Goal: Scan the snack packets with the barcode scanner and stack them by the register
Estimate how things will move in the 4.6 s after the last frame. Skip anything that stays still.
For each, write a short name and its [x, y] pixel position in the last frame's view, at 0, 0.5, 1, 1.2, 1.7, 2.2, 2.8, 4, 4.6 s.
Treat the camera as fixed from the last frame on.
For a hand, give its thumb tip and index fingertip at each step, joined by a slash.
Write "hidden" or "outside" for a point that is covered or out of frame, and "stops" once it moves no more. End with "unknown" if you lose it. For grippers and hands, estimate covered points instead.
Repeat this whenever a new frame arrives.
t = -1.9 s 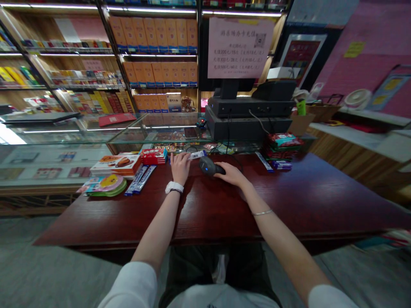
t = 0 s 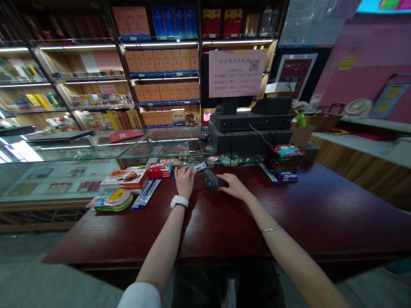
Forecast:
slim blue and white snack packet: [196, 169] [201, 167] [203, 167] [209, 171] [214, 174] [216, 175] [215, 175] [268, 175] [267, 174]
left hand: [194, 173]/[194, 167] [197, 171]/[197, 166] [200, 171]/[201, 165] [206, 174]/[209, 168] [211, 177]/[214, 172] [212, 177]/[213, 172] [210, 178]/[214, 172] [264, 188]/[268, 179] [263, 187]/[263, 179]
right hand: [217, 189]/[214, 177] [211, 193]/[207, 179] [217, 181]/[218, 167] [220, 176]/[221, 165] [221, 176]/[220, 172] [223, 173]/[221, 175] [223, 176]/[219, 173] [275, 183]/[274, 178] [275, 182]/[270, 180]

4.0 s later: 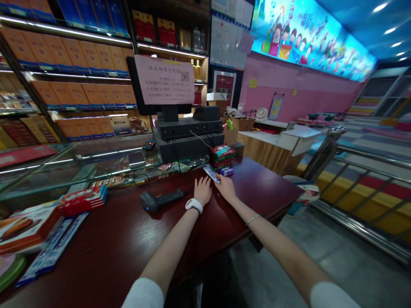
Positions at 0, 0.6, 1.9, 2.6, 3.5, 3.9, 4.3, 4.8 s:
left hand: [210, 188]/[212, 179] [210, 186]/[209, 179] [208, 187]/[208, 179] [153, 201]/[156, 189] [55, 260]/[51, 244] [55, 262]/[53, 248] [55, 261]/[56, 250] [60, 258]/[58, 252]
right hand: [217, 181]/[217, 177] [218, 180]/[214, 179] [214, 182]/[212, 175] [166, 197]/[160, 184] [79, 243]/[63, 235] [84, 231]/[64, 230] [79, 233]/[66, 233] [81, 234]/[68, 238]

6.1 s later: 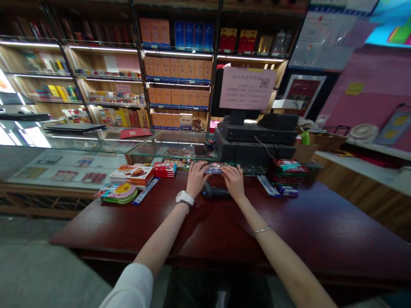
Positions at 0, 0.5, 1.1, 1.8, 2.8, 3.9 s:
slim blue and white snack packet: [215, 169] [220, 172] [218, 170] [213, 171] [220, 177] [220, 175]
left hand: [211, 173]/[212, 166] [215, 176]/[217, 169] [208, 175]/[209, 169] [205, 174]/[207, 169] [209, 178]/[213, 177] [214, 180]/[216, 175]
right hand: [223, 173]/[219, 168] [227, 176]/[223, 171] [225, 180]/[223, 174] [220, 188]/[217, 183] [229, 179]/[226, 180] [225, 179]/[222, 175]

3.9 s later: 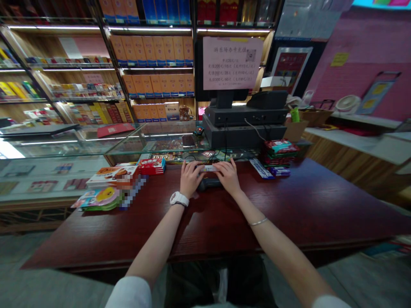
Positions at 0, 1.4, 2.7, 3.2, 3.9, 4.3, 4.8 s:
black barcode scanner: [209, 184] [209, 184] [202, 182] [206, 173] [209, 168] stops
slim blue and white snack packet: [209, 168] [207, 165] [196, 163] [194, 160] [190, 161] stops
left hand: [204, 172]/[205, 167] [196, 169]/[200, 165] [189, 169]/[190, 165] [186, 168]/[187, 164] stops
right hand: [215, 170]/[211, 166] [219, 168]/[217, 164] [209, 187]/[203, 174] [213, 179]/[209, 166] [214, 175]/[215, 170] stops

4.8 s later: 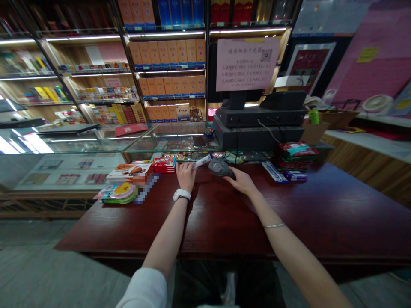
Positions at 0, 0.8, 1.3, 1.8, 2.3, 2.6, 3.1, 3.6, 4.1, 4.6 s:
black barcode scanner: [221, 169] [214, 180] stops
slim blue and white snack packet: [202, 162] [203, 162] [210, 162] [219, 171] [221, 173] [220, 171] [219, 170] [219, 170] [248, 173] [278, 171]
left hand: [196, 168]/[196, 164] [196, 168]/[197, 164] [203, 168]/[205, 163] [215, 174]/[219, 170] [216, 175]/[220, 173] [215, 174]/[219, 173] [214, 174]/[219, 171] [214, 174]/[218, 171] [242, 176]/[247, 176] [268, 181]/[274, 175]
right hand: [224, 176]/[224, 169] [218, 188]/[215, 174] [220, 179]/[218, 165] [223, 174]/[220, 168] [227, 173]/[224, 175] [224, 174]/[222, 172] [224, 173]/[220, 172] [226, 174]/[219, 172] [254, 179]/[247, 175] [285, 177]/[282, 174]

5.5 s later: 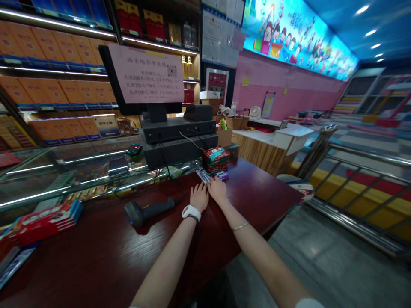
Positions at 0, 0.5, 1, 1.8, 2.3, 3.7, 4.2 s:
left hand: [207, 192]/[208, 184] [207, 191]/[208, 184] [207, 191]/[207, 184] [207, 191]/[203, 182] [200, 193]/[198, 180] outside outside
right hand: [210, 182]/[210, 181] [208, 182]/[209, 177] [211, 182]/[208, 179] [206, 182]/[205, 177] [203, 183]/[202, 175] [45, 285]/[19, 270] [10, 301]/outside

